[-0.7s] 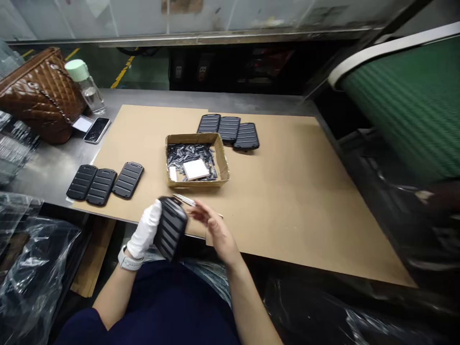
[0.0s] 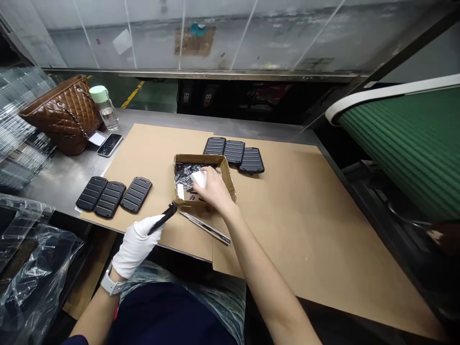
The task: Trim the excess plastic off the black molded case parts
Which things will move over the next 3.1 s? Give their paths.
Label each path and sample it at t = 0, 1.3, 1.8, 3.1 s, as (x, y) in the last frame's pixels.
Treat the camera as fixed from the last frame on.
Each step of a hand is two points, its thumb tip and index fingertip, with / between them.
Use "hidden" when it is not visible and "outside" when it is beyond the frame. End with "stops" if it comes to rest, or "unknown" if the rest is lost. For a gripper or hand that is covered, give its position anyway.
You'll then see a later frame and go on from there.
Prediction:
black ribbed plastic case part: (162, 219) (166, 226) (167, 230) (164, 231)
white rectangular block: (199, 178) (195, 201) (186, 210) (215, 191)
left hand: (161, 225)/(164, 216) (165, 233)/(171, 227) (166, 234)/(172, 226) (164, 238)/(168, 234)
right hand: (189, 184)/(194, 172) (222, 188)/(185, 183) (187, 213)/(176, 192) (242, 198)/(196, 191)

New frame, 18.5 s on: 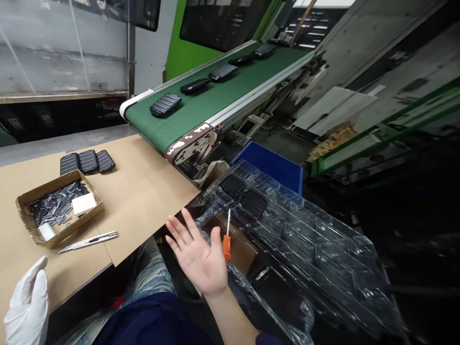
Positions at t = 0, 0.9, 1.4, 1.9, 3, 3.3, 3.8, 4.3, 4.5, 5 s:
black ribbed plastic case part: (166, 104) (166, 104) (166, 104) (109, 136) (20, 284) outside (17, 302) (33, 303) (34, 301) (41, 299)
silver utility knife: (90, 241) (90, 241) (90, 241) (90, 241) (90, 241) (90, 241) (83, 240) outside outside (2, 302)
left hand: (44, 270)/(44, 257) (21, 291)/(25, 282) (24, 288)/(29, 282) (32, 275)/(40, 263) outside outside outside outside outside outside
right hand: (218, 220)/(184, 208) (156, 211)/(140, 199) (166, 110)/(161, 117) (98, 122)/(98, 128) (19, 282)/(18, 254) (13, 297)/outside (73, 246)/(81, 239) outside outside (5, 304)/outside

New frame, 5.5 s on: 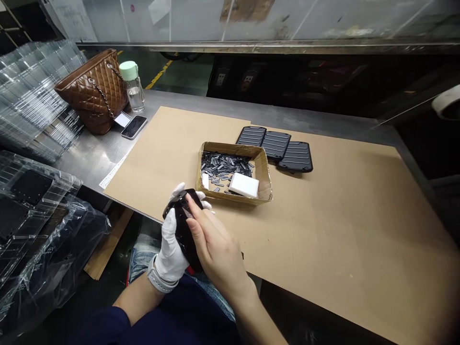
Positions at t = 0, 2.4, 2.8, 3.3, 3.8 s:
black ribbed plastic case part: (188, 228) (197, 209) stops
silver utility knife: (201, 224) (215, 239) (212, 238) (215, 236) (226, 233)
left hand: (173, 207)/(186, 192) (190, 199)/(198, 200) (201, 211)/(198, 201) unknown
right hand: (190, 220)/(183, 194) (201, 224)/(202, 231) (209, 220)/(200, 229) (207, 223)/(202, 230) (211, 223)/(206, 226)

